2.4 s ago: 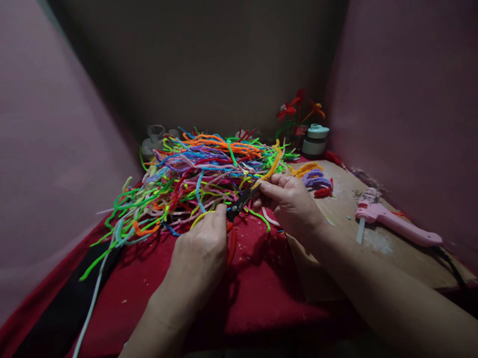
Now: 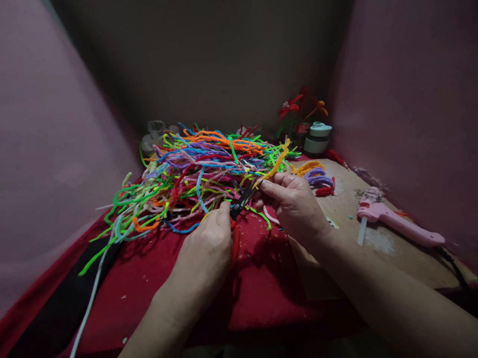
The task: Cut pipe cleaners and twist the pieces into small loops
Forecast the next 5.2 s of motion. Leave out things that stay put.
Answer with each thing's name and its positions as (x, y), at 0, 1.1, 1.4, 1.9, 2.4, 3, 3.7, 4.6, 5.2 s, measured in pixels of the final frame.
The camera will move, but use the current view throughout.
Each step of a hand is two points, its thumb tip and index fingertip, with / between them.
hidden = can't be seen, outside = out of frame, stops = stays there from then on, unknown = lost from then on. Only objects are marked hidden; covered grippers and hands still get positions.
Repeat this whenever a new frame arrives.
scissors with red and yellow handles: (236, 211) (236, 211) (236, 212) (224, 204) (237, 231) stops
yellow-orange pipe cleaner: (274, 169) (272, 172) (273, 172) (276, 171) (281, 173) (287, 192) (252, 182) (245, 181) (239, 179)
left hand: (220, 227)/(229, 203) (214, 231)/(227, 205) (217, 230)/(227, 207) (213, 221)/(218, 202) (237, 226)/(240, 216) (243, 197)/(242, 201) (202, 178)/(206, 185) (234, 175)/(231, 172) (252, 180)/(245, 182)
right hand: (259, 184)/(259, 188) (257, 185)/(257, 189) (258, 185)/(257, 189) (262, 176)/(262, 181) (259, 186)/(259, 186) (246, 201)/(249, 205) (270, 168)/(274, 172) (263, 178)/(255, 179) (247, 192)/(251, 197)

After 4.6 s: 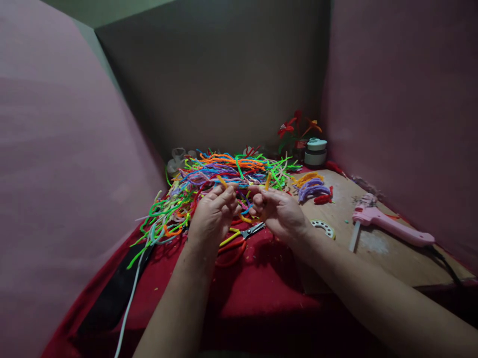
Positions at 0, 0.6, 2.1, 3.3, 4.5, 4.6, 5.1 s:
yellow-orange pipe cleaner: (246, 192) (242, 190) (240, 191) (235, 190) (247, 192) (247, 190) (241, 194)
left hand: (237, 188)/(236, 186) (251, 191)/(247, 193) (250, 200)/(251, 203) (244, 195)/(243, 197) (248, 201)/(251, 200) (249, 203)/(253, 202) (245, 216)/(240, 221)
right hand: (260, 189)/(254, 190) (248, 200)/(252, 204) (250, 200)/(248, 210) (244, 208)/(242, 214) (252, 208)/(254, 215) (252, 208)/(254, 216) (248, 217)/(248, 228)

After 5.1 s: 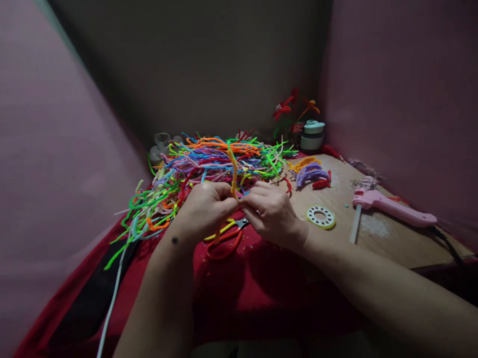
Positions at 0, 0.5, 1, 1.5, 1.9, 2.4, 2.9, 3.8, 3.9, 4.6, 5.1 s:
yellow-orange pipe cleaner: (235, 179) (235, 193) (232, 178) (242, 175) (235, 183) (241, 202) (241, 198) (242, 198) (242, 198) (242, 202) (238, 209)
left hand: (240, 204)/(234, 210) (244, 198)/(242, 189) (242, 196)/(236, 204) (239, 193)/(241, 197) (238, 198)/(232, 209) (233, 194)/(234, 201) (238, 196)/(241, 199) (236, 188)/(234, 194) (237, 189)/(235, 193) (243, 194)/(240, 199) (238, 193)/(232, 203)
right hand: (243, 205)/(244, 217) (244, 195)/(241, 201) (244, 203)/(243, 214) (243, 196)/(243, 204) (246, 195)/(237, 197) (239, 199)/(241, 208) (239, 204)/(243, 211) (240, 209)/(242, 217) (240, 209)/(241, 216) (240, 210)/(241, 217) (239, 216)/(230, 211)

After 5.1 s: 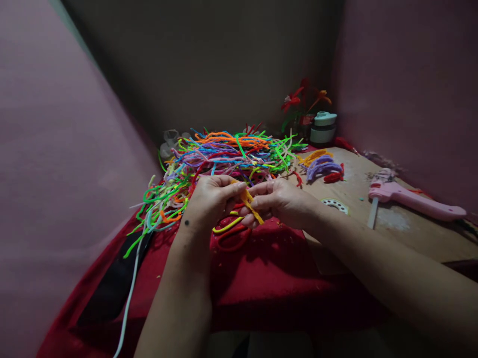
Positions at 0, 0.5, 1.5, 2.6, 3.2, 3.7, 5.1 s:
yellow-orange pipe cleaner: (249, 201) (255, 209) (267, 173) (260, 173) (259, 171) (252, 177) (255, 169)
left hand: (249, 185)/(242, 195) (257, 191)/(253, 196) (266, 196)/(274, 192) (260, 186)/(260, 180) (259, 183)/(258, 176) (255, 188)/(255, 191) (250, 184)/(245, 169)
right hand: (250, 207)/(240, 203) (246, 204)/(252, 206) (263, 184)/(264, 182) (259, 182)/(263, 184) (259, 179)/(260, 186) (257, 189)/(256, 198) (256, 177)/(260, 179)

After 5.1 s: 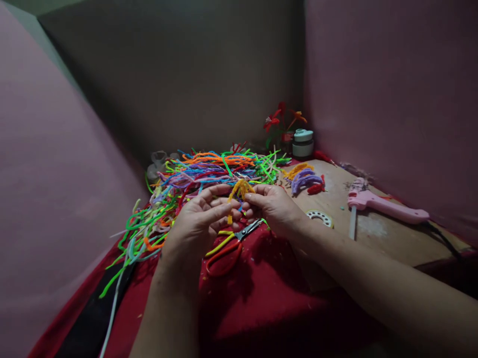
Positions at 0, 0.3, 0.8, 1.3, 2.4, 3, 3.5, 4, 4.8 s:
yellow-orange pipe cleaner: (240, 189) (239, 191) (239, 192) (242, 193) (244, 194) (244, 193) (245, 197) stops
left hand: (235, 205)/(231, 190) (247, 214)/(243, 204) (238, 199)/(231, 199) (238, 204)/(233, 205) (245, 208)/(243, 208) (244, 203)/(242, 207) (250, 207)/(242, 203) (250, 216)/(244, 208) (248, 221)/(247, 218)
right hand: (242, 196)/(246, 197) (241, 197)/(245, 200) (241, 204)/(244, 203) (242, 204)/(248, 203) (243, 209)/(243, 208) (244, 204)/(248, 208) (245, 202)/(248, 204) (241, 205)/(246, 205) (245, 203)/(250, 202)

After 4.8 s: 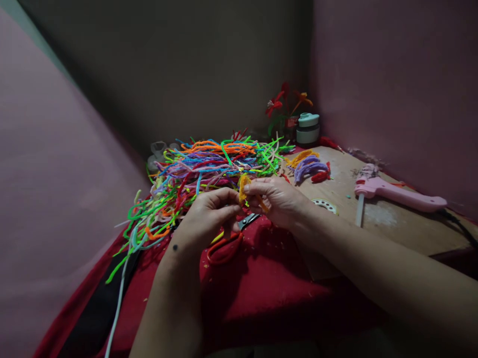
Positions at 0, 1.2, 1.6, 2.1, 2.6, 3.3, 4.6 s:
yellow-orange pipe cleaner: (243, 188) (234, 180) (239, 179) (240, 181) (240, 180) (240, 183) (236, 180)
left hand: (246, 210)/(246, 207) (236, 194)/(231, 194) (242, 195)/(239, 195) (238, 198)/(242, 189) (241, 195)/(242, 188) (248, 195)/(246, 203) (243, 194)/(240, 200)
right hand: (244, 192)/(249, 191) (238, 193)/(244, 192) (243, 188)/(244, 190) (239, 193)/(242, 197) (236, 188)/(246, 199) (240, 181)/(248, 187) (237, 187)/(238, 192)

